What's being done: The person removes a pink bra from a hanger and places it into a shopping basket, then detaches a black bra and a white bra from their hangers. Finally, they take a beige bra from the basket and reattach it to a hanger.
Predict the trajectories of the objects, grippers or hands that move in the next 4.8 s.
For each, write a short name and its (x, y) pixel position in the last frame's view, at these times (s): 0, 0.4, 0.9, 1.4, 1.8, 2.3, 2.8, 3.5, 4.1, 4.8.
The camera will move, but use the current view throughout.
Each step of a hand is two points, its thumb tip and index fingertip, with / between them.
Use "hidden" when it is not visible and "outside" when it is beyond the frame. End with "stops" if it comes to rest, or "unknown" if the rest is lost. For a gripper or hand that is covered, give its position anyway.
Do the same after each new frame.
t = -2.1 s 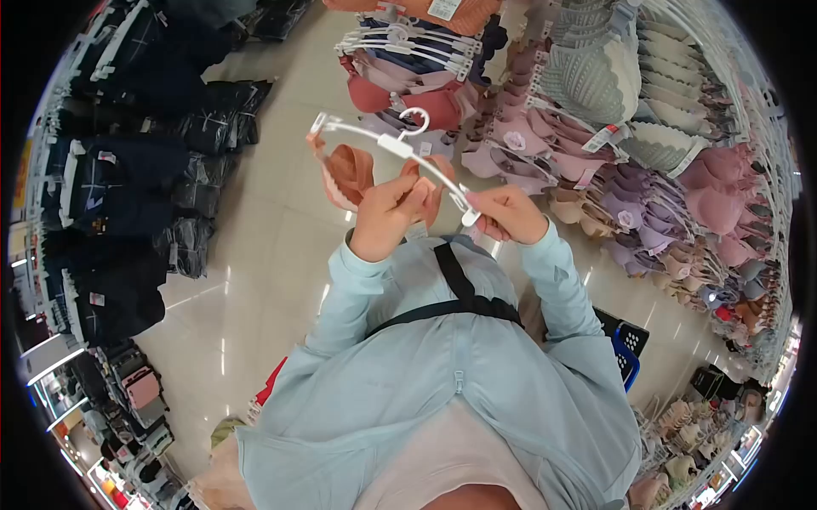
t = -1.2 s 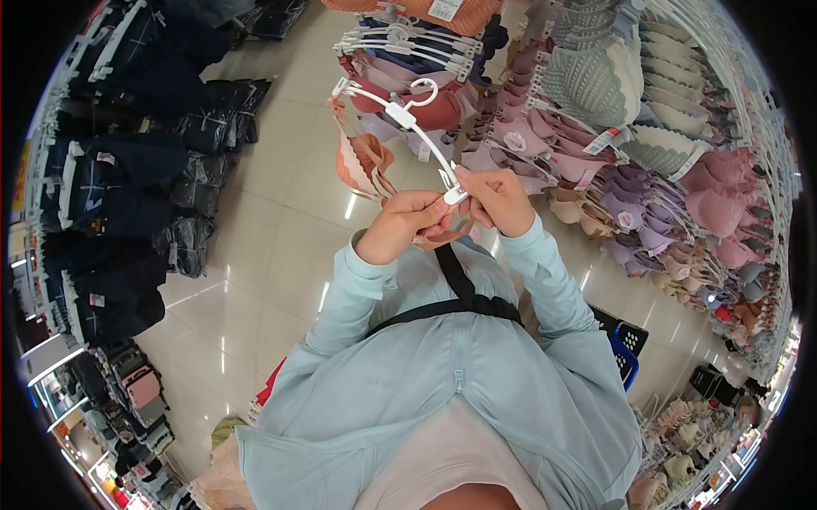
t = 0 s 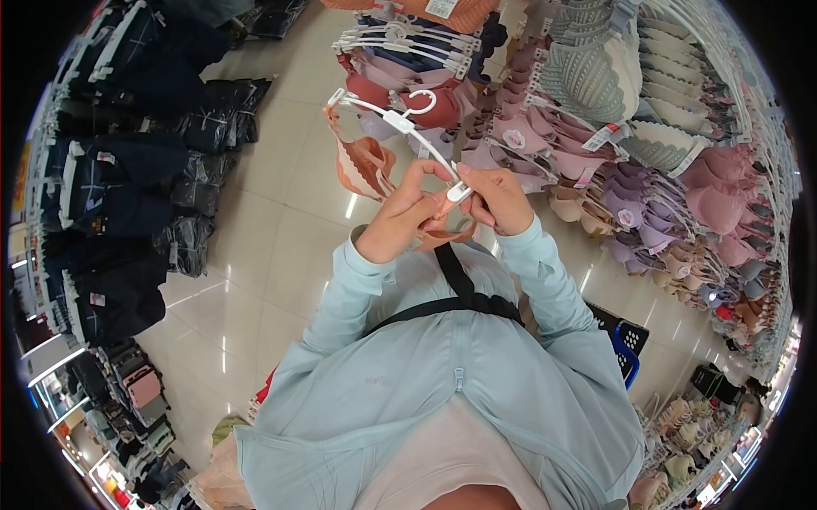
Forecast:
peach lace bra: (389, 186) (396, 188) (399, 168) (402, 161) (406, 172) (387, 167) (392, 149) (389, 157) (385, 153) (403, 132)
white plastic clip hanger: (400, 122) (411, 123) (419, 107) (422, 106) (422, 115) (410, 105) (418, 90) (412, 99) (402, 94) (416, 87)
left hand: (441, 200)/(447, 181) (450, 207)/(449, 187) (452, 201)/(445, 186) (462, 202)/(449, 182) (462, 213)/(452, 187) (458, 219)/(450, 192) (448, 217)/(440, 192) (451, 215)/(440, 186) (452, 208)/(441, 183) (383, 175)/(333, 150)
right hand: (467, 165)/(463, 207) (466, 167)/(461, 205) (472, 162)/(456, 195) (478, 163)/(460, 191) (477, 166)/(460, 200) (469, 176)/(454, 206) (465, 173)/(446, 203) (464, 172)/(443, 199) (458, 165)/(444, 194) (513, 168)/(510, 155)

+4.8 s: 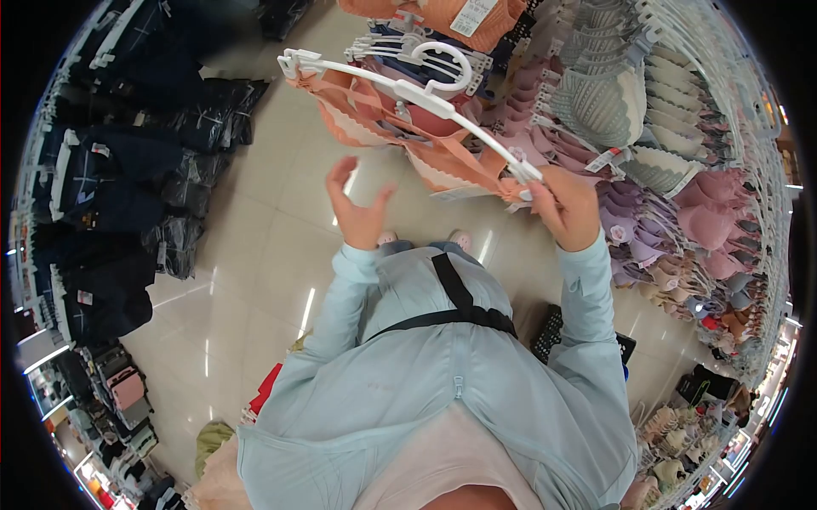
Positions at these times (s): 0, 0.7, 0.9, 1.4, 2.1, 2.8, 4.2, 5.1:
peach lace bra: (408, 143) (407, 184) (397, 163) (410, 56) (418, 14) outside stops
white plastic clip hanger: (424, 98) (414, 131) (414, 111) outside outside outside stops
black shopping basket with blue handle: (581, 344) (581, 344) (581, 344) (581, 344) (581, 344) (581, 344) (639, 390) (584, 356)
left hand: (395, 186)/(346, 158) (273, 134)/(304, 120) (279, 107)/(308, 96) (307, 13)/outside outside (363, 219)/(371, 222) (701, 407)/(691, 428) (669, 409)/(661, 427)
right hand: (530, 188)/(527, 176) (523, 170)/(525, 158) (496, 149)/(507, 130) outside outside (462, 306)/(463, 302) (605, 402)/(603, 404) (605, 403)/(600, 403)

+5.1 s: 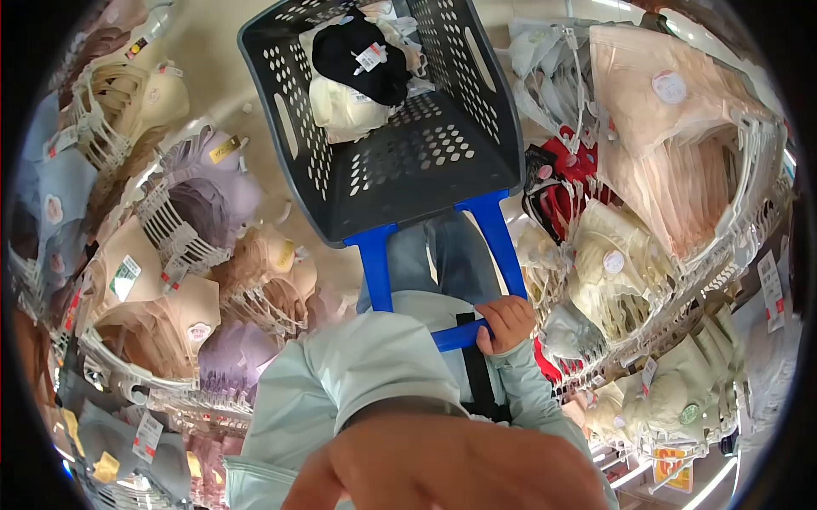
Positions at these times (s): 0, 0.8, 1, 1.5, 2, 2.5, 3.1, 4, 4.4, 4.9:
black shopping basket with blue handle: (387, 125) (446, 218) (449, 246) (443, 286) (445, 323) (458, 339) (465, 361) (482, 367) (486, 372) (496, 371)
left hand: outside (441, 341)/(432, 345) (447, 349)/(437, 350) (452, 360)/(437, 354) (450, 379)/(439, 373) (461, 387)/(454, 383) (473, 390)/(466, 387) (488, 394)/(485, 390) (500, 389)/(496, 387) (512, 385)/(509, 383)
right hand: (479, 325)/(482, 306) (456, 354)/(480, 335) (461, 356)/(480, 342) (466, 352)/(470, 354) (462, 368)/(466, 368) (471, 371)/(473, 371) (481, 380)/(483, 379) (496, 383)/(498, 383) (508, 381)/(508, 382) (520, 380)/(520, 379)

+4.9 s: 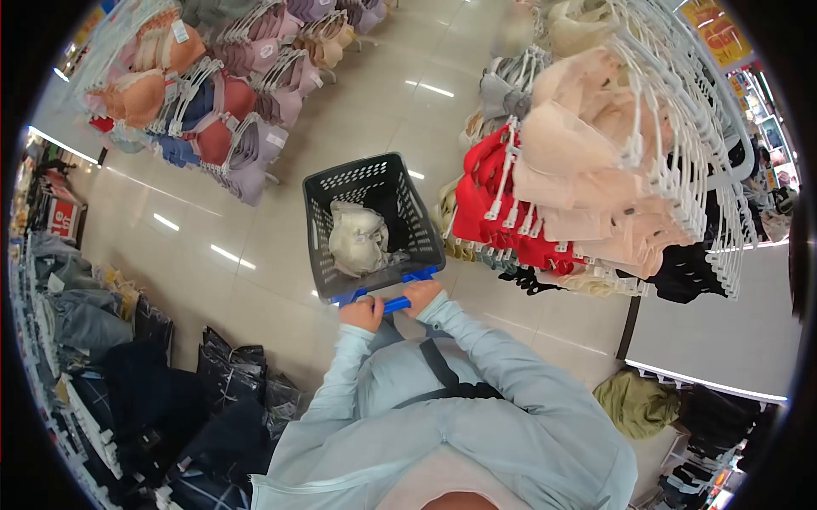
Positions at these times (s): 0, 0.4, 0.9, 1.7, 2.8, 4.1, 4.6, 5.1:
black shopping basket with blue handle: (371, 228) (391, 264) (425, 308) (484, 357) (526, 394) (604, 365) (634, 306) (644, 253)
left hand: (380, 299)/(372, 308) (424, 336)/(418, 349) (488, 378)/(479, 388) (526, 419)/(518, 424) (548, 469)/(540, 471) (604, 425)/(594, 424) (651, 353)/(645, 355) (672, 291)/(663, 292)
right hand: (405, 306)/(407, 299) (447, 331)/(446, 321) (505, 366)/(505, 361) (541, 409)/(541, 404) (556, 465)/(558, 459) (596, 430)/(598, 430) (648, 363)/(648, 361) (669, 302)/(670, 301)

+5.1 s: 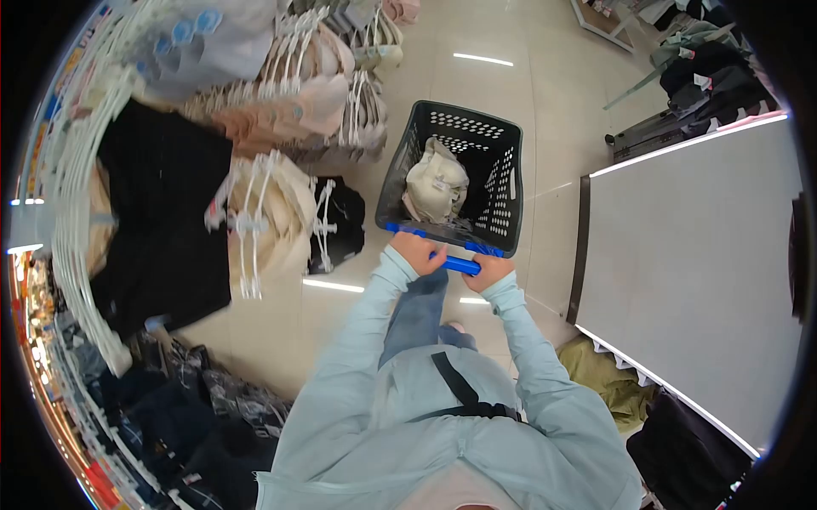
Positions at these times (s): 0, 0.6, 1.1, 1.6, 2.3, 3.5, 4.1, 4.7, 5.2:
black shopping basket with blue handle: (452, 180) (477, 107) (472, 87) (471, 89) (468, 104) stops
black bra with blue sticker: (476, 182) (476, 182) (476, 182) (482, 157) (438, 159) (345, 199) (387, 179) (397, 188) (385, 198)
left hand: (445, 249)/(428, 254) (484, 145)/(466, 152) (477, 154)/(469, 152) (476, 157)/(468, 154) (412, 160)/(401, 156) (316, 165)/(308, 163) (352, 185)/(330, 184) (306, 187)/(298, 185) (316, 196)/(297, 189)
right hand: (465, 268)/(473, 266) (513, 127)/(507, 146) (474, 158)/(481, 161) (480, 133)/(486, 138) (491, 40)/(466, 47) (324, 108)/(309, 114) (291, 109)/(318, 139) (307, 117)/(320, 148) (313, 157)/(314, 155)

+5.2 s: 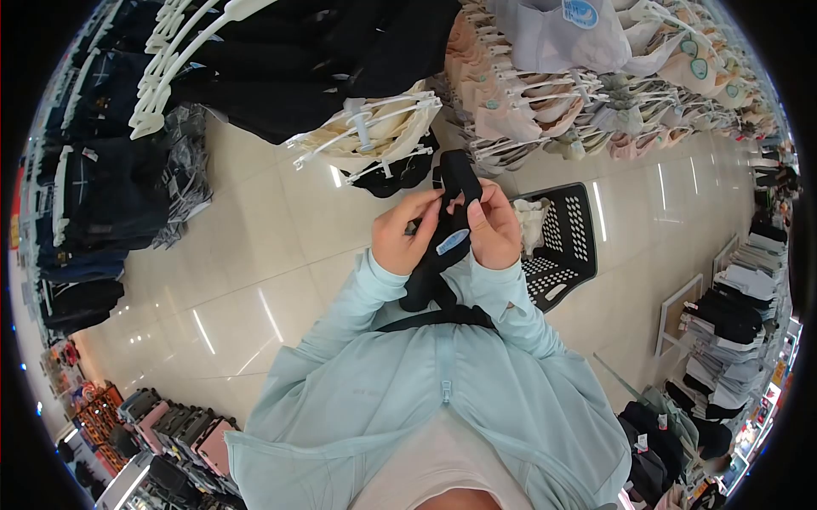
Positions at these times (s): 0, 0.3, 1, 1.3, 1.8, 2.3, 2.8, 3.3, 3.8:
black bra with blue sticker: (444, 223) (431, 223) (435, 219) (434, 216) (437, 218) (440, 214) (442, 198) (414, 204) (434, 214)
left hand: (434, 209)/(434, 191) (433, 212)/(434, 197) (439, 215)/(441, 201) (434, 209)/(430, 198) (433, 210)/(433, 198) (436, 207)/(437, 194) (444, 198)/(446, 165) (425, 225)/(445, 198) (456, 212)/(483, 194)
right hand: (469, 202)/(471, 200) (454, 206)/(461, 194) (452, 204)/(461, 193) (448, 209)/(458, 190) (457, 207)/(446, 178) (464, 197)/(454, 172) (481, 192)/(471, 174) (455, 219)/(440, 200) (497, 206)/(487, 189)

